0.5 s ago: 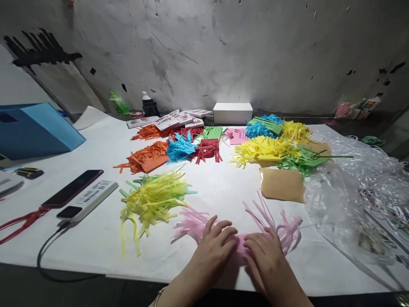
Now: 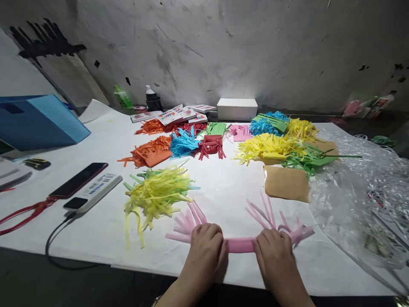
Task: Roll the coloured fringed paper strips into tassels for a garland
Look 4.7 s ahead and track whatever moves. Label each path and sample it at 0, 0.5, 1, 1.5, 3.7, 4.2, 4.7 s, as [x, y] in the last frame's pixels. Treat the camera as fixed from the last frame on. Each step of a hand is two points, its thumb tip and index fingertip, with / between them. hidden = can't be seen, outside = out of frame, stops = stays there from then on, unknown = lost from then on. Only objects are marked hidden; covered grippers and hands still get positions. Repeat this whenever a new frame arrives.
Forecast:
pink fringed paper tassel: [241, 246] [246, 269] [247, 275] [245, 281] hidden hidden [397, 285]
left hand: [222, 238]/[224, 246] [238, 279]/[238, 278] [231, 263]/[233, 273] [237, 277]/[235, 287] [358, 234]/[357, 243] [337, 225]/[343, 231] [385, 265]/[365, 258]
right hand: [258, 239]/[256, 247] [253, 281]/[253, 275] [266, 271]/[259, 278] [263, 284]/[256, 290] unknown

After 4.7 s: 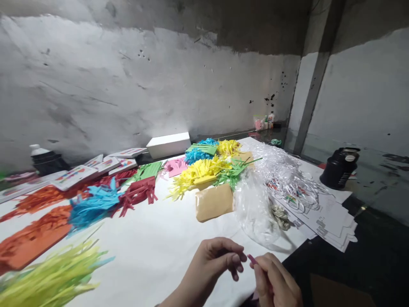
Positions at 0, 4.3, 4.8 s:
stack of pink fringed paper: [176, 166] hidden [152, 261]

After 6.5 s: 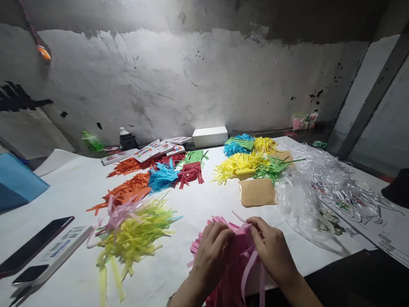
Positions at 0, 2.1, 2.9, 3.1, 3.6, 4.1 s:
stack of pink fringed paper: [231, 256] [213, 167] stops
pink fringed paper tassel: hidden [260, 233] [254, 247] [276, 226] [224, 260] [231, 260]
left hand: [231, 236]/[235, 238] [253, 222]/[262, 223] [255, 255]/[262, 260] [250, 265]/[256, 253] [207, 288]/[209, 252] [212, 266]/[219, 264]
right hand: [253, 226]/[244, 223] [271, 230]/[258, 217] [276, 243]/[265, 222] [300, 229]/[290, 209] [247, 270]/[233, 261] [246, 254]/[243, 250]

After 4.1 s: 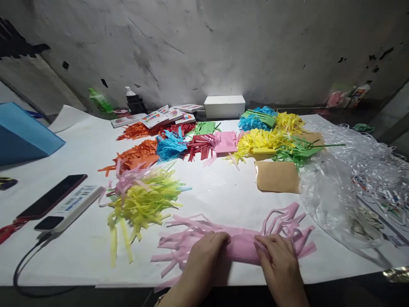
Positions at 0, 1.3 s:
pink fringed paper tassel: [242, 245] [246, 260]
left hand: [219, 245]/[227, 245] [233, 256]/[239, 261]
right hand: [260, 245]/[256, 238] [266, 266]/[252, 258]

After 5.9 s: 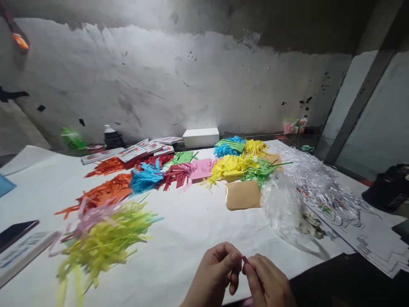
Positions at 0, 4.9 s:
pink fringed paper tassel: [245, 263] [122, 209]
stack of dark red fringed paper: [177, 175] [186, 184]
left hand: [240, 253]/[238, 266] [183, 185]/[183, 190]

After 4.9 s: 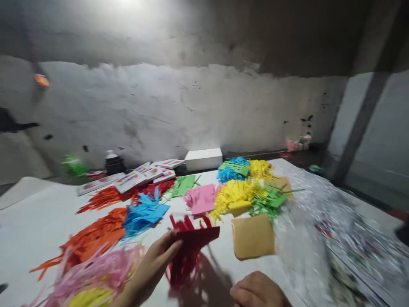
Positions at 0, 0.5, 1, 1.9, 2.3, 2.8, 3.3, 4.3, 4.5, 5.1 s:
stack of dark red fringed paper: [190, 247] [209, 302] outside outside outside outside outside [141, 267] [153, 201] hidden
left hand: [187, 239]/[187, 241] [207, 302]/[208, 288] outside outside outside outside outside [111, 242]/[116, 242] [136, 182]/[135, 180] unknown

